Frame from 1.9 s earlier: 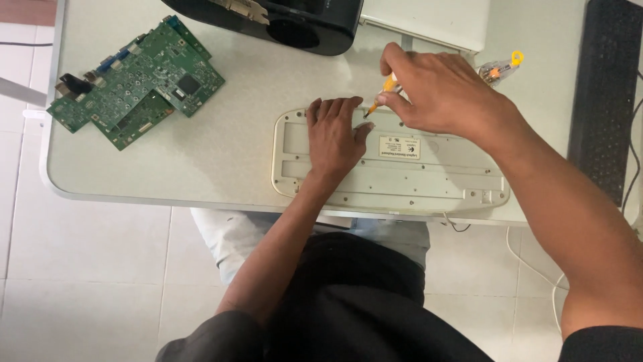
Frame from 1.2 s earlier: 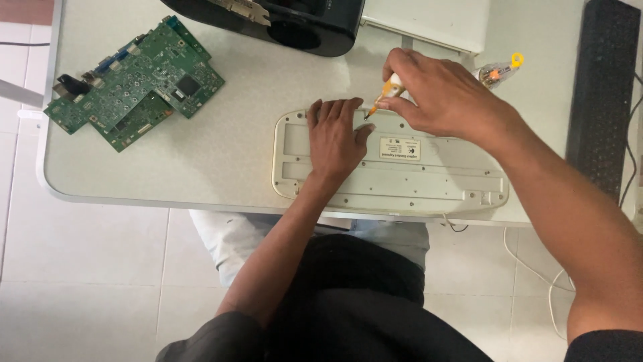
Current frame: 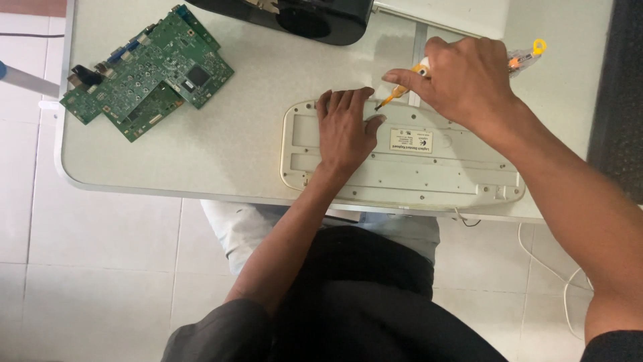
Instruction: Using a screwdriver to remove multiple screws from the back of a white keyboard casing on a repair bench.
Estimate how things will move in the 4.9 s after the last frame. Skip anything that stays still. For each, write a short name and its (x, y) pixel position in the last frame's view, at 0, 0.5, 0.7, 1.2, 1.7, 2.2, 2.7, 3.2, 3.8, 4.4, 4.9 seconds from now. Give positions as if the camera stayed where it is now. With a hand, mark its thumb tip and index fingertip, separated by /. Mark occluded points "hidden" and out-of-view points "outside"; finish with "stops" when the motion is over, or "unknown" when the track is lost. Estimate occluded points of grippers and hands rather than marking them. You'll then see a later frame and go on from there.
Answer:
yellow and white screwdriver: (407, 83) (406, 82) (401, 82) (517, 92) (521, 115) (515, 113) (507, 103) (495, 100) (502, 107) (502, 101) (497, 104)
left hand: (380, 117)/(370, 93) (381, 118)/(370, 94) (381, 118)/(370, 96) (396, 119)/(393, 95) (446, 127)/(453, 119) (446, 127)/(453, 119) (445, 126)/(453, 118) (446, 127)/(452, 114) stops
right hand: (388, 76)/(445, 70) (392, 89)/(418, 67) (381, 86)/(426, 71) (526, 75)/(546, 79) (530, 105)/(546, 112) (521, 104)/(536, 107) (493, 93)/(521, 78) (493, 105)/(502, 83) (501, 114)/(511, 96) (502, 105)/(521, 83) (479, 107)/(530, 76)

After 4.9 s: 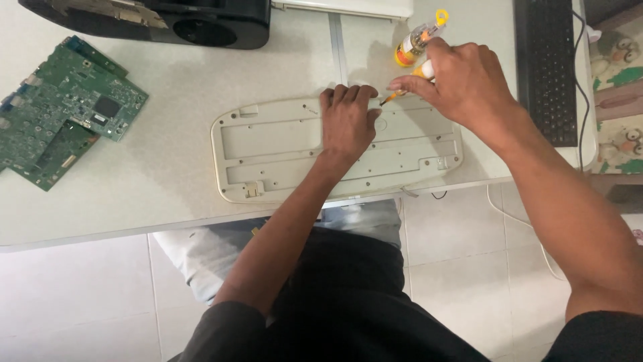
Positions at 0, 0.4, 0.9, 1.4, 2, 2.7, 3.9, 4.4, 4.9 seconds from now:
yellow and white screwdriver: (410, 81) (415, 85) (412, 82) (448, 66) (516, 85) (510, 83) (490, 83) stops
left hand: (374, 112)/(374, 97) (375, 114)/(373, 97) (375, 112)/(374, 97) (374, 112)/(373, 100) (447, 132)/(441, 101) (452, 129)/(450, 100) (443, 128)/(444, 101) stops
right hand: (392, 87)/(434, 48) (402, 80)/(453, 84) (409, 78)/(431, 62) (430, 75)/(470, 56) (510, 82)/(540, 72) (500, 81)/(531, 71) (486, 66)/(530, 79) (491, 67)/(515, 69) (482, 74)/(521, 71)

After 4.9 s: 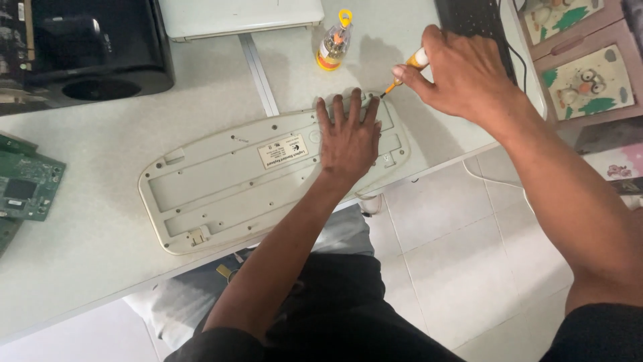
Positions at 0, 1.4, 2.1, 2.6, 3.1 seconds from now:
yellow and white screwdriver: (407, 71) (407, 73) (437, 109) (426, 116) (418, 119)
left hand: (377, 126)/(373, 97) (377, 124)/(372, 96) (372, 132)/(375, 100) (378, 139)/(379, 132) (378, 140)/(379, 132)
right hand: (397, 68)/(435, 56) (400, 69)/(427, 54) (442, 82)/(460, 94) (428, 93)/(447, 104) (410, 125)/(418, 113)

